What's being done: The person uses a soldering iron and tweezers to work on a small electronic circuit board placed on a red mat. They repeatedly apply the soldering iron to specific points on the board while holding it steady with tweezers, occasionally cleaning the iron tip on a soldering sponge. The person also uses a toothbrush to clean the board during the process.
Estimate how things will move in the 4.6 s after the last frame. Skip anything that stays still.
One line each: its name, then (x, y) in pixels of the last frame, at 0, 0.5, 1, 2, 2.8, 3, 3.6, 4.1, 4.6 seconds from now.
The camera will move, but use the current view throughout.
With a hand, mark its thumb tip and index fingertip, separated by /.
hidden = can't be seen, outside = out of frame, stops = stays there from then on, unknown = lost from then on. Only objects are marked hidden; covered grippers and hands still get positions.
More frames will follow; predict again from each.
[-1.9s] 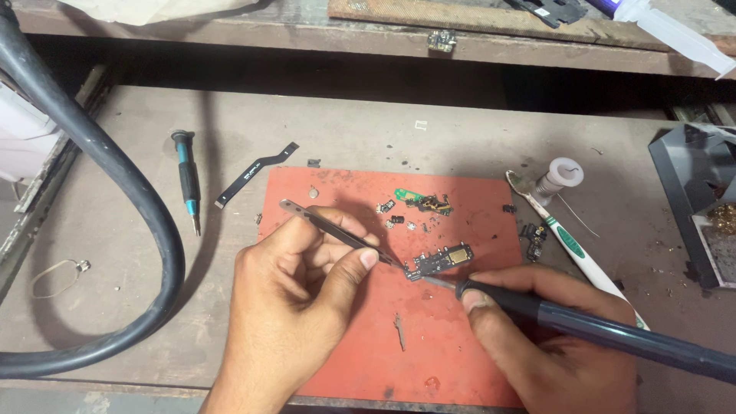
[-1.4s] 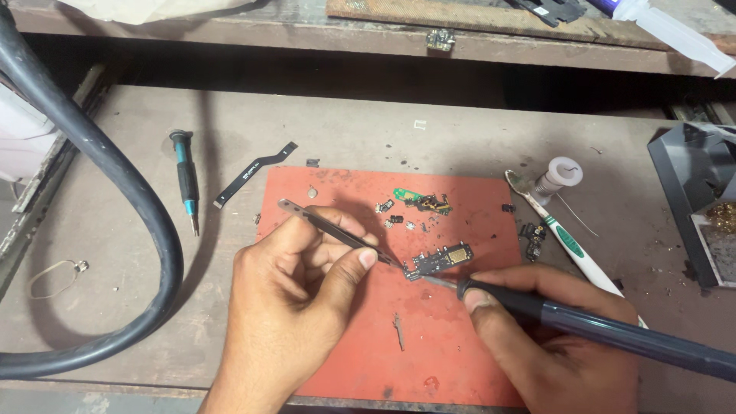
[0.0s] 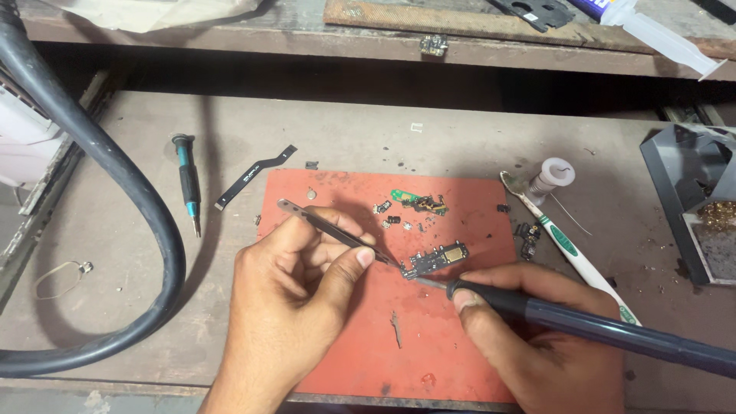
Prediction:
dark blue soldering iron: (570, 321) (599, 317) (623, 325) (631, 330) (630, 330) (632, 330) (632, 330) (634, 331) (640, 329)
dark metal tweezers: (339, 233) (342, 235) (393, 295) (437, 300) (435, 297) (434, 297) (430, 289) (446, 272) (448, 268)
black circuit board with gold pads: (436, 259) (436, 259) (445, 264) (438, 259) (439, 263) (439, 263) (442, 260) (457, 248) (460, 244)
left hand: (361, 254)/(361, 241) (365, 249)/(363, 235) (418, 294)/(413, 280) (421, 348)/(432, 325) (430, 355)/(432, 342) (430, 370)/(434, 341) (413, 347)/(430, 312) (430, 346)/(447, 304) (429, 342)/(447, 303)
right hand: (468, 303)/(467, 291) (500, 284)/(499, 270) (509, 283)/(507, 265) (508, 288)/(506, 266) (509, 288)/(506, 269) (509, 289)/(506, 270) (509, 288)/(506, 272) (513, 289)/(510, 267) (522, 285)/(517, 264)

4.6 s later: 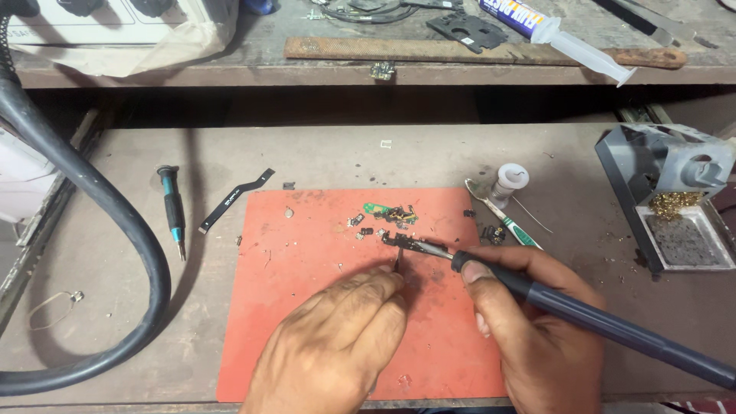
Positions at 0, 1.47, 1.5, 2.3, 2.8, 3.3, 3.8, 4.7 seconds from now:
dark metal tweezers: (398, 265) (350, 260) (350, 258) (376, 274) (370, 305) (334, 300) (368, 317) (330, 261)
black circuit board with gold pads: (414, 244) (401, 248) (401, 248) (409, 246) (412, 275) (397, 278) (397, 278) (398, 269)
left hand: (383, 333)/(397, 296) (368, 262)/(365, 241) (373, 260)/(370, 236) (391, 273)/(391, 249) (383, 301)/(389, 284) (346, 296)/(346, 280) (376, 324)/(383, 304) (359, 274)/(349, 253)

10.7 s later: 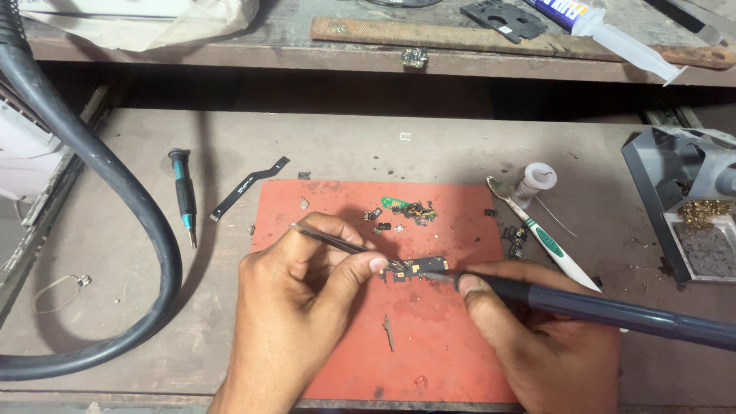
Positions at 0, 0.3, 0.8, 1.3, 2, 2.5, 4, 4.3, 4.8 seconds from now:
dark blue soldering iron: (577, 305) (577, 306) (576, 306) (577, 306) (576, 306) (577, 306) (588, 306) (591, 308) (595, 305)
dark metal tweezers: (345, 245) (344, 245) (344, 246) (344, 245) (345, 245) (345, 245) (348, 257) (351, 258) (367, 258)
left hand: (375, 255)/(355, 253) (374, 257)/(354, 251) (375, 255)/(355, 248) (375, 255)/(353, 249) (375, 254)/(355, 251) (374, 255)/(354, 251) (381, 271)/(363, 263) (378, 272)/(365, 264) (393, 270)/(387, 251)
right hand: (473, 291)/(473, 278) (472, 292)/(472, 279) (472, 291)/(474, 278) (472, 288)/(472, 277) (473, 291)/(472, 281) (473, 291)/(474, 277) (484, 283)/(484, 269) stops

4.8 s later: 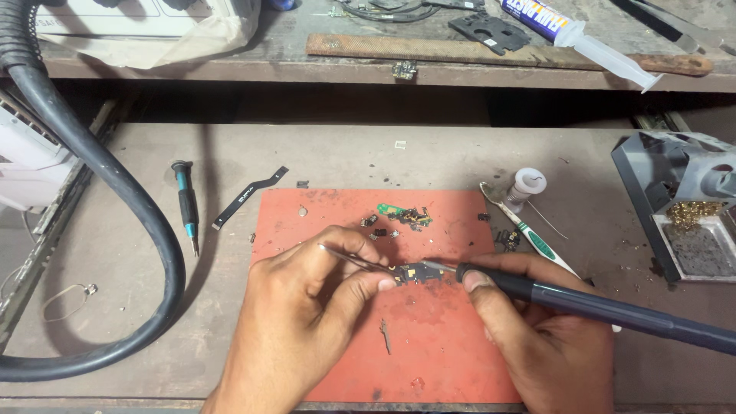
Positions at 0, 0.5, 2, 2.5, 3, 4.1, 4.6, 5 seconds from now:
dark metal tweezers: (358, 260) (375, 251) (351, 247) (354, 249) (343, 235) (315, 179) (387, 209) (380, 236)
black circuit board with gold pads: (415, 273) (419, 268) (411, 268) (411, 269) (404, 260) (364, 200) hidden hidden
left hand: (383, 271)/(377, 254) (400, 271)/(383, 257) (374, 266)/(361, 249) (376, 272)/(359, 251) (369, 256)/(359, 225) (342, 196)/(326, 185) (406, 221)/(391, 204) (401, 242)/(391, 229)

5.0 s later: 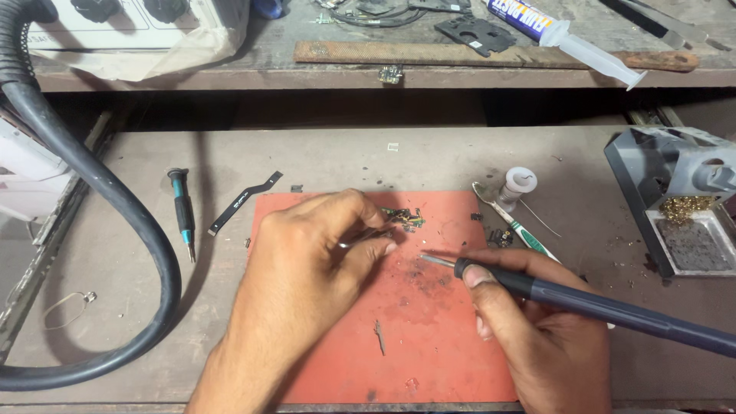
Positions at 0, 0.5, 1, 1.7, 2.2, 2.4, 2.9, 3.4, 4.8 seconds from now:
dark metal tweezers: (366, 237) (369, 231) (367, 208) (365, 222) (359, 216) (350, 231) (338, 234) (351, 238) (347, 240)
small dark circuit board crowded with components: (403, 217) (402, 218) (396, 211) (408, 271) stops
left hand: (387, 242)/(376, 230) (386, 238)/(371, 226) (385, 211)/(364, 208) (386, 246)/(363, 238) (387, 235)/(366, 222) (377, 243)/(361, 235) (363, 245)/(351, 236) (375, 250)/(362, 237) (371, 248)/(359, 249)
right hand: (473, 282)/(468, 262) (472, 282)/(468, 261) (472, 280)/(467, 260) (501, 272)/(494, 254) (494, 273)/(486, 256) (487, 276)/(482, 257) (486, 277)/(481, 257) (480, 276)/(475, 256) (472, 281)/(472, 273)

